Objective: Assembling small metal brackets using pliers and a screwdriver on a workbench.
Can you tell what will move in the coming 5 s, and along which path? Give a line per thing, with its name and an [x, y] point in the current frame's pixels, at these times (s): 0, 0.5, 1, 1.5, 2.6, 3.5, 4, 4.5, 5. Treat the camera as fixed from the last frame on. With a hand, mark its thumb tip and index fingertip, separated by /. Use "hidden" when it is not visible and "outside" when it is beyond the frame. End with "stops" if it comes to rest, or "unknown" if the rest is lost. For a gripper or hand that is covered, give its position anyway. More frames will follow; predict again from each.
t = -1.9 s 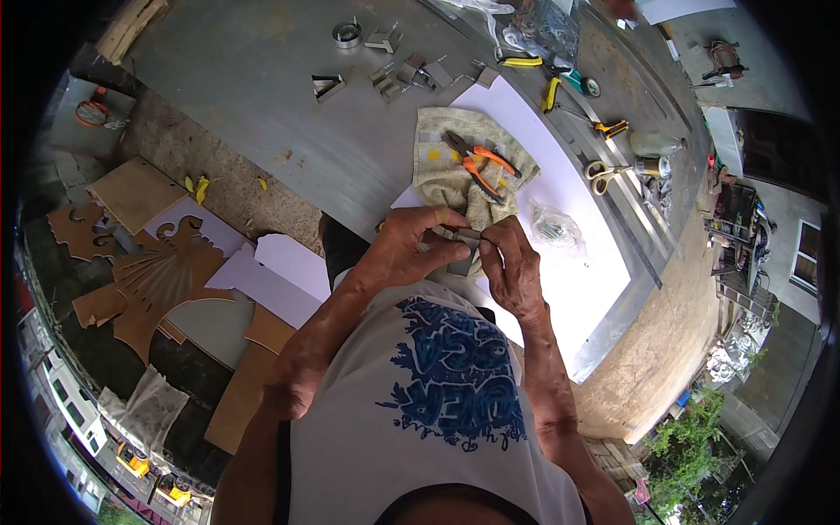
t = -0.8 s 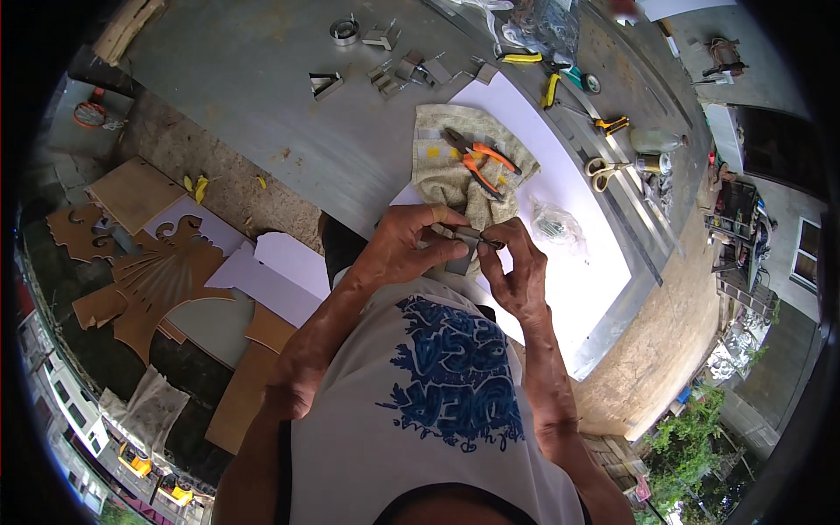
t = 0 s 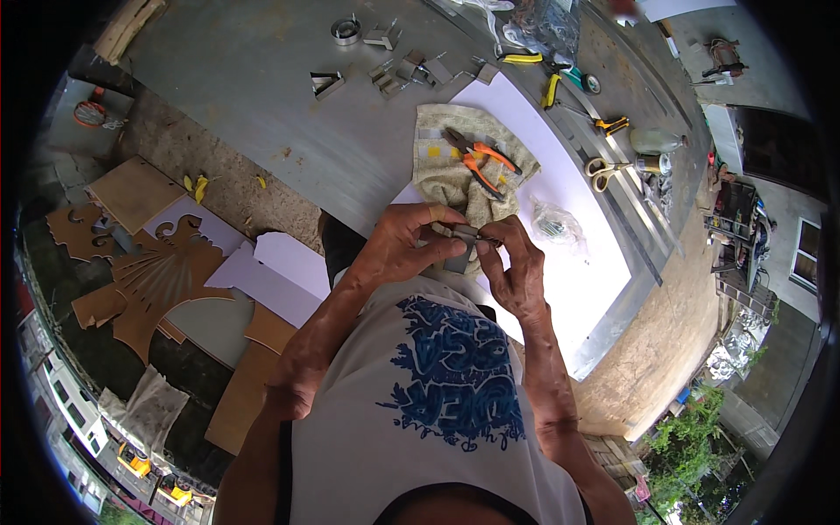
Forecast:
V-shaped metal bracket: [461, 238] [456, 237] [450, 238] [446, 239] [383, 168] [377, 162] stops
black and orange needle-nose pliers: hidden hidden hidden hidden [421, 223] [424, 232] [414, 212] [409, 203] [411, 200]
left hand: [457, 248]/[465, 220] [450, 245]/[457, 219] [447, 247]/[454, 220] [440, 244]/[450, 216] [373, 158]/[378, 149] [423, 249]/[412, 238] [412, 222]/[421, 225] [395, 205]/[415, 206] [399, 201]/[418, 203]
right hand: [483, 242]/[486, 233] [476, 240]/[481, 226] [474, 238]/[475, 230] [465, 241]/[469, 229] [471, 174]/[475, 173] [432, 201]/[444, 199] [423, 241]/[426, 234] [427, 228]/[428, 219] [425, 226]/[425, 216]

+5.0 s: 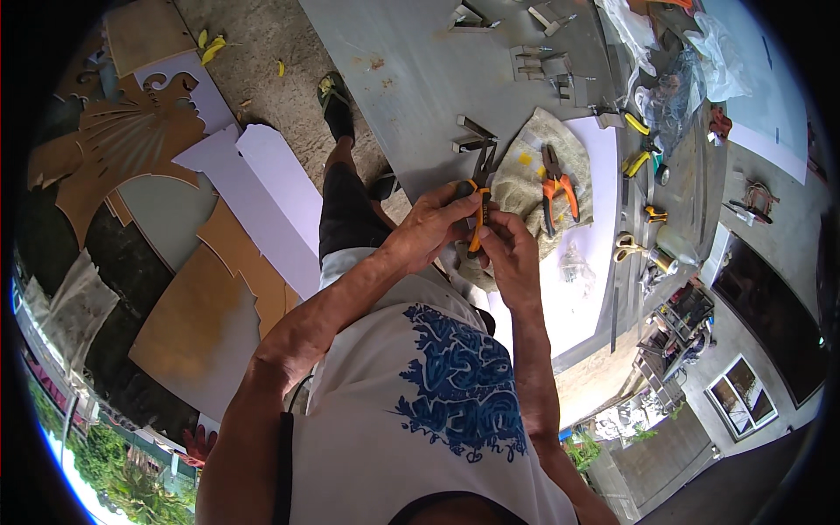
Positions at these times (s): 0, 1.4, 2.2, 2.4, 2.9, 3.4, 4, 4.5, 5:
black and orange needle-nose pliers: [479, 192] [480, 189] [478, 185] [480, 185] [483, 182] [485, 182] [486, 184] [472, 202] [430, 216]
orange combination pliers: [556, 181] [559, 184] [566, 186] [566, 173] [547, 163] [543, 163] [542, 166] [566, 178] [563, 181]
left hand: [476, 191]/[487, 200] [481, 194]/[488, 204] [485, 194]/[483, 205] [488, 195]/[483, 207] [489, 194]/[482, 207] [490, 196]/[481, 209] [492, 199]/[484, 211] [473, 217]/[459, 222] [429, 229]/[416, 223]
right hand: [483, 227]/[482, 214] [552, 221]/[564, 203] [597, 217]/[588, 190] [602, 199]/[599, 173] [593, 184]/[584, 156] [586, 189]/[583, 158] [582, 200]/[580, 188] [579, 218]/[586, 191] [497, 169]/[507, 159]

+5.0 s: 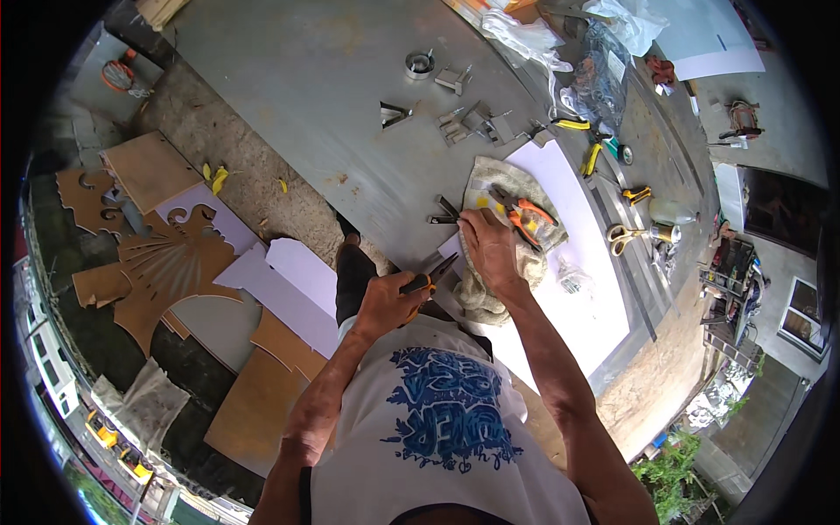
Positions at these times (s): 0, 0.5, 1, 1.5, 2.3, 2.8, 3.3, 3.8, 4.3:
V-shaped metal bracket: [446, 213] [464, 161] [579, 184] [609, 294] stops
black and orange needle-nose pliers: [428, 280] [380, 211] [379, 188] [381, 186] [377, 182] [372, 179] [373, 178] [378, 180] [384, 179]
left hand: [428, 290]/[419, 289] [379, 227]/[372, 218] [367, 198]/[369, 178] [370, 199]/[372, 177] [360, 187]/[364, 163] [358, 185]/[361, 161] [361, 187]/[361, 162] [364, 186]/[365, 161] [368, 186]/[370, 163]
right hand: [464, 224]/[468, 212] [474, 175]/[482, 173] [584, 206]/[584, 208] [613, 300]/[613, 300] [580, 334]/[589, 326] [581, 317]/[583, 312] [580, 313]/[583, 311] [583, 294]/[585, 291] [547, 153]/[563, 137]

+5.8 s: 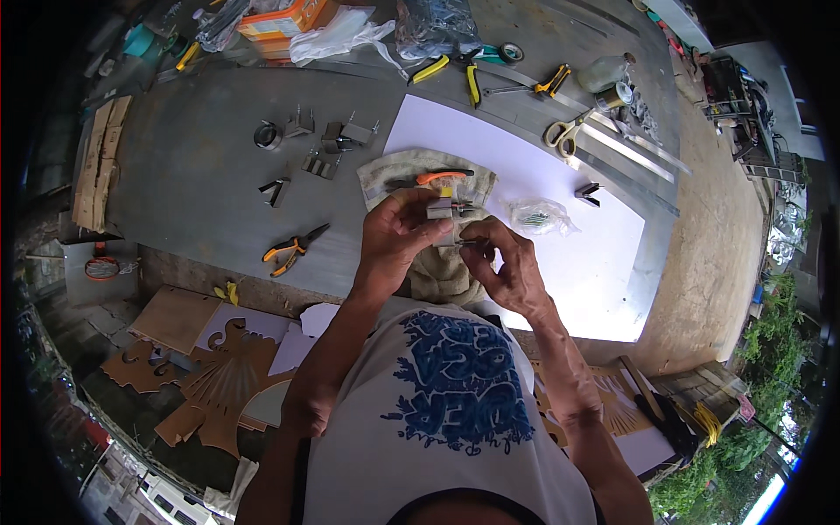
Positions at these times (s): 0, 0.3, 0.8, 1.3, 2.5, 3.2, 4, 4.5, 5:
metal bracket with long bolts: [445, 219] [451, 225] [456, 228] [458, 235] [462, 242] [463, 245] stops
left hand: [446, 227]/[439, 194] [453, 230]/[444, 201] [460, 238]/[453, 206] [463, 242]/[455, 213] [463, 242]/[458, 224] [465, 247]/[463, 233] [466, 248]/[461, 233] [469, 248]/[462, 232] [470, 254]/[462, 233]
right hand: [469, 247]/[471, 241] [468, 253]/[471, 247] [475, 252]/[477, 251] [477, 256]/[479, 256] [482, 270]/[482, 266] [479, 276]/[481, 268] [480, 275]/[479, 266] [484, 274]/[483, 267] [481, 276]/[482, 273]

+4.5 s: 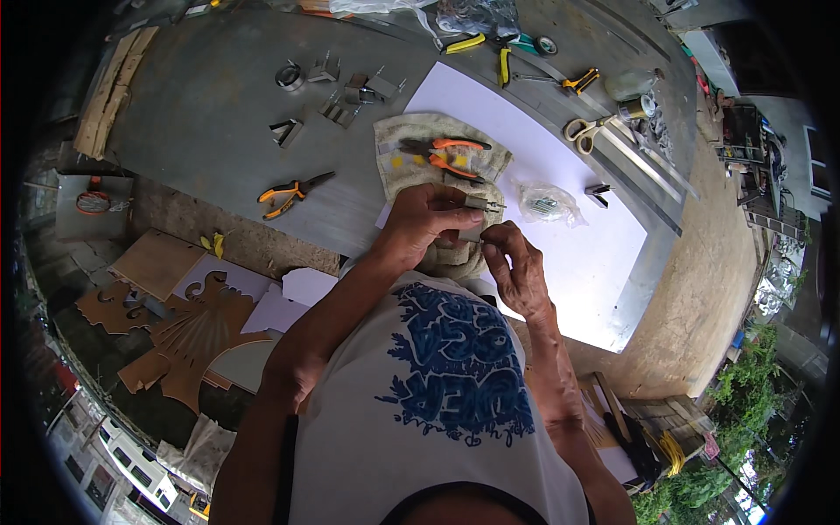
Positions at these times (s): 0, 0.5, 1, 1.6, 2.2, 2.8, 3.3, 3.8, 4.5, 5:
metal bracket with long bolts: [474, 215] [474, 219] [478, 223] [473, 226] [479, 229] stops
left hand: [479, 214]/[472, 201] [479, 221]/[472, 201] [479, 229]/[476, 201] [476, 227]/[473, 200] [478, 238]/[482, 214] stops
right hand: [488, 246]/[489, 238] [485, 248]/[486, 244] [482, 249]/[479, 259] [489, 251]/[492, 245] [501, 235]/[506, 228] stops

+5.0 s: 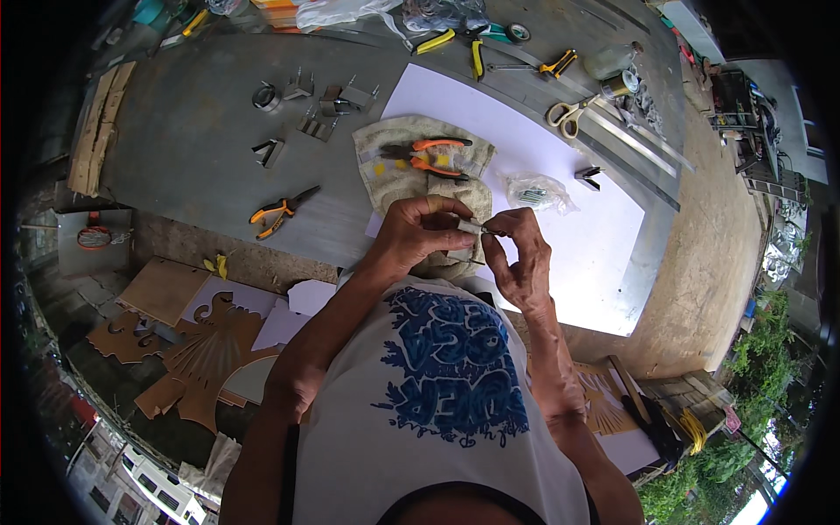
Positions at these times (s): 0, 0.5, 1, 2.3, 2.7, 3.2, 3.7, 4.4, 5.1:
left hand: [467, 240]/[470, 216] [466, 240]/[470, 216] [467, 242]/[470, 218] [465, 244]/[469, 217] [461, 247]/[468, 219] [455, 246]/[466, 223] [458, 247]/[467, 223] [456, 248]/[465, 223] [460, 257]/[468, 226]
right hand: [488, 235]/[492, 226] [485, 237]/[489, 226] [487, 235]/[490, 226] [484, 242]/[485, 231] [478, 248]/[481, 238] [475, 251]/[480, 242] [475, 254]/[478, 240] [482, 251]/[488, 237] [490, 241]/[494, 230]

